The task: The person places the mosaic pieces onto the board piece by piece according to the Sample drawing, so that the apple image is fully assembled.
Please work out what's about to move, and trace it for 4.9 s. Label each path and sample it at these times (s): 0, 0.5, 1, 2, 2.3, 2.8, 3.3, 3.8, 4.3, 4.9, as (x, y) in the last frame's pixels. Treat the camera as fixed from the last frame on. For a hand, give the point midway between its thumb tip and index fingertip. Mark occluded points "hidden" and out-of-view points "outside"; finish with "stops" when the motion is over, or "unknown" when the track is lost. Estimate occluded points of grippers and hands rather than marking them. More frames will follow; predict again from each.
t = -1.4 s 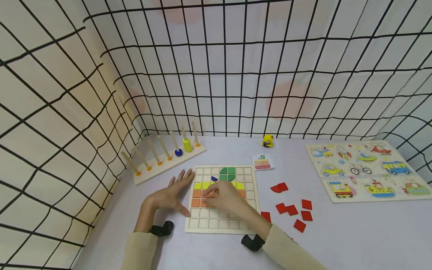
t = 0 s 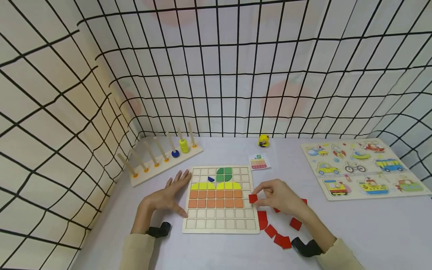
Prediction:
red square tile: (253, 198) (241, 212) stops
red square tile: (277, 210) (277, 210) (277, 210) (277, 210) (277, 207) (275, 197) (235, 213) (230, 213) stops
right hand: (256, 199) (243, 212) (242, 212) (278, 192) (280, 206) (278, 197) (240, 212) (235, 214) (233, 213) (266, 193)

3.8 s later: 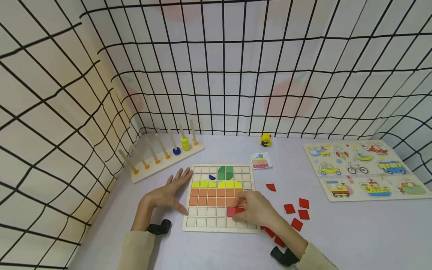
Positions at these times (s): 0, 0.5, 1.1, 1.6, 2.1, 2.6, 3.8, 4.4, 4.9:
red square tile: (290, 208) (290, 208) (290, 208) (289, 207) (286, 205) (240, 208) (221, 211) stops
right hand: (236, 214) (234, 213) (268, 193) (292, 205) (290, 206) (245, 208) (225, 211) (286, 194) (305, 202)

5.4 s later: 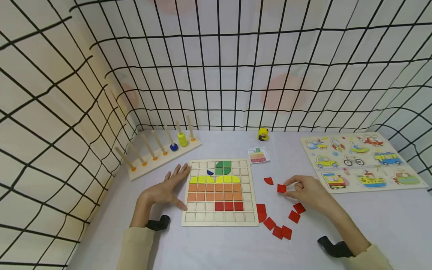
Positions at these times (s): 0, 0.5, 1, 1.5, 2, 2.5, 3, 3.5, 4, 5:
red square tile: (281, 189) (216, 206) (211, 206) stops
red square tile: (261, 208) (261, 208) (261, 208) (261, 208) (261, 208) (261, 208) (264, 203) (266, 202) (266, 202) (204, 208)
right hand: (285, 190) (223, 207) (217, 207) (214, 207) (248, 194) (263, 204) (269, 200) (271, 200) (270, 203) (210, 209)

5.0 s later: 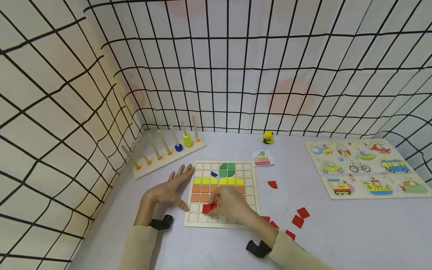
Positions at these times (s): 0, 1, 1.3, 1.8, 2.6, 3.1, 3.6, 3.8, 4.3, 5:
red square tile: (281, 235) (281, 235) (281, 235) (281, 235) (281, 235) (281, 235) (282, 233) (282, 218) (285, 208) (286, 203)
red square tile: (274, 224) (274, 224) (274, 224) (274, 224) (274, 224) (274, 224) (273, 224) (274, 213) stops
red quarter-circle tile: (266, 219) (266, 219) (266, 219) (266, 219) (266, 219) (266, 219) (266, 219) (264, 211) stops
right hand: (214, 210) (207, 208) (207, 208) (207, 208) (263, 181) (271, 205) (277, 220) (278, 210) (283, 207) (289, 204)

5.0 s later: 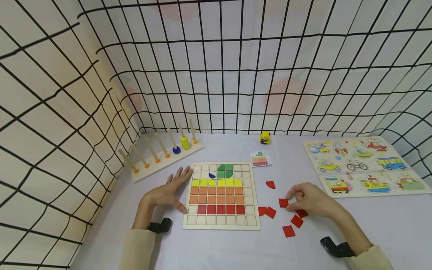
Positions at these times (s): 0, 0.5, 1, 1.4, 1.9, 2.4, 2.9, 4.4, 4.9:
red square tile: (283, 202) (222, 204) (196, 209) (193, 209) stops
red quarter-circle tile: (271, 184) (271, 184) (271, 184) (271, 184) (271, 184) (271, 185) (270, 185) (252, 205) (241, 221)
right hand: (287, 204) (228, 205) (202, 210) (198, 209) (197, 209) (246, 188) (274, 187) (253, 205) (242, 221)

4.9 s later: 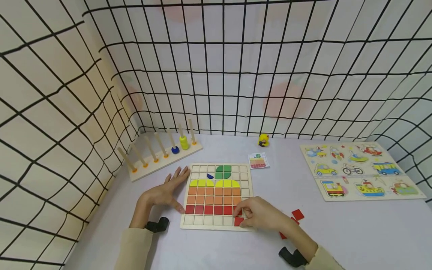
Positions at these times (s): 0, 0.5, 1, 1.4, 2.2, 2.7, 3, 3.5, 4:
red square tile: (283, 235) (283, 235) (283, 235) (283, 235) (276, 221) (269, 210) (239, 218) (228, 220) (228, 220)
right hand: (240, 222) (239, 221) (238, 221) (244, 218) (281, 221) (274, 213) (245, 220) (232, 220) (233, 219)

